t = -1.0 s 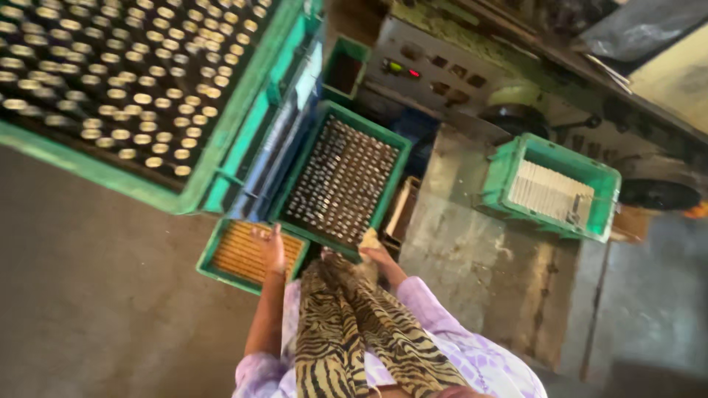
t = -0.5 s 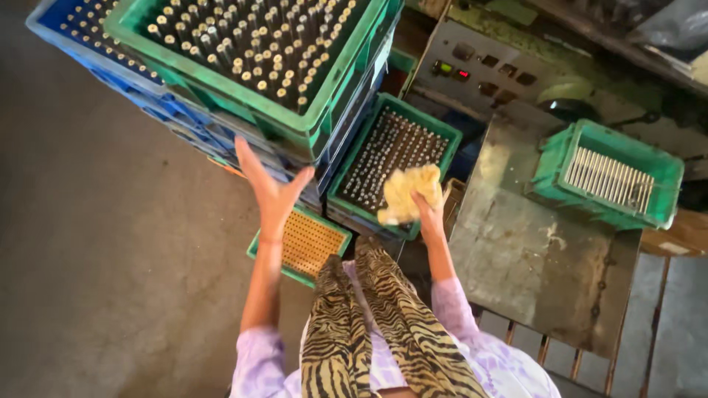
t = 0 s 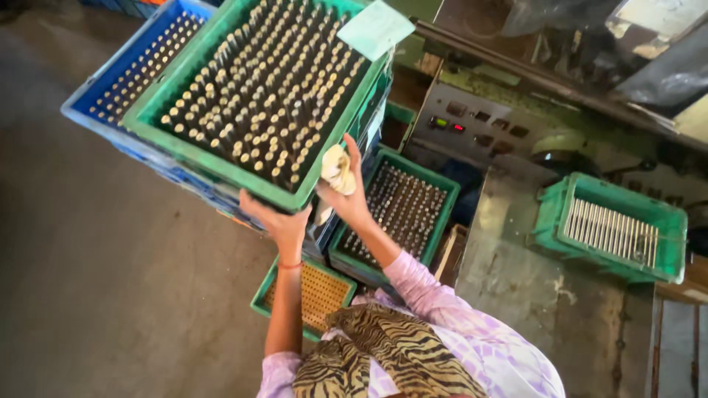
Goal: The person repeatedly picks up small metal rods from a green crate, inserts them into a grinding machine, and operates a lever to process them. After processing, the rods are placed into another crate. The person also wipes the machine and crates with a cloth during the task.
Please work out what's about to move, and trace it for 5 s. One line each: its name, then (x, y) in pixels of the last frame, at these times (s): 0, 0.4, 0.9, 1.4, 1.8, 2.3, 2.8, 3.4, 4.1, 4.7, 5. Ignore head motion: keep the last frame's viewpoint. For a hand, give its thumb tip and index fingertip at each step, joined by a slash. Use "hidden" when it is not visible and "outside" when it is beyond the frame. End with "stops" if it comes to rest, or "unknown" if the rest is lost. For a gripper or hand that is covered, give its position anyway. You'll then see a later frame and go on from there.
large green crate of upright metal rods with paper tag: (265, 94) (263, 94) (284, 93) (281, 82) (271, 114) (274, 133) (268, 149) (255, 136) (255, 140) (271, 172) (317, 189)
yellow wiping cloth: (337, 171) (327, 180) (378, 175) (397, 102) (411, 47) (436, 132) (469, 175) (433, 128) (375, 116) (425, 179) (473, 228)
left hand: (307, 195)/(244, 186) (301, 206)/(238, 195) (360, 217)/(287, 206) (358, 200)/(343, 181) (298, 228)/(277, 219) (228, 237)/(193, 230) (164, 209)/(140, 170) (168, 219)/(167, 190) (175, 202)/(171, 182) (188, 228)/(186, 205) (205, 202)/(203, 175)
right hand: (315, 185)/(346, 137) (312, 199)/(338, 144) (362, 193)/(378, 138) unknown

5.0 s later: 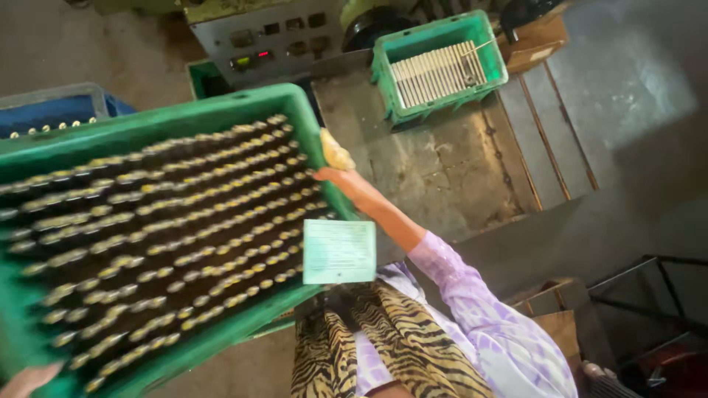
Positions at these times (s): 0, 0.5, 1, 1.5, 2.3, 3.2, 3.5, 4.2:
large green crate of upright metal rods with paper tag: (168, 238) (402, 209) (435, 200) (435, 200) (449, 170) stops
yellow wiping cloth: (335, 151) (495, 202) (527, 205) (504, 244) (483, 223) (394, 219) (392, 222) (391, 226)
left hand: (79, 332)/(49, 311) (332, 227)/(333, 209) (367, 198)/(353, 181) (362, 198)/(351, 183) (426, 230)/(397, 202) (391, 198)/(384, 206) (385, 208)/(380, 208) (382, 211)/(378, 212)
right hand: (320, 176)/(318, 175) (472, 199)/(488, 189) (512, 209)/(531, 199) (468, 260)/(487, 232) (471, 227)/(465, 217) (457, 185)/(457, 184) (476, 170)/(473, 170) (491, 160)/(488, 140)

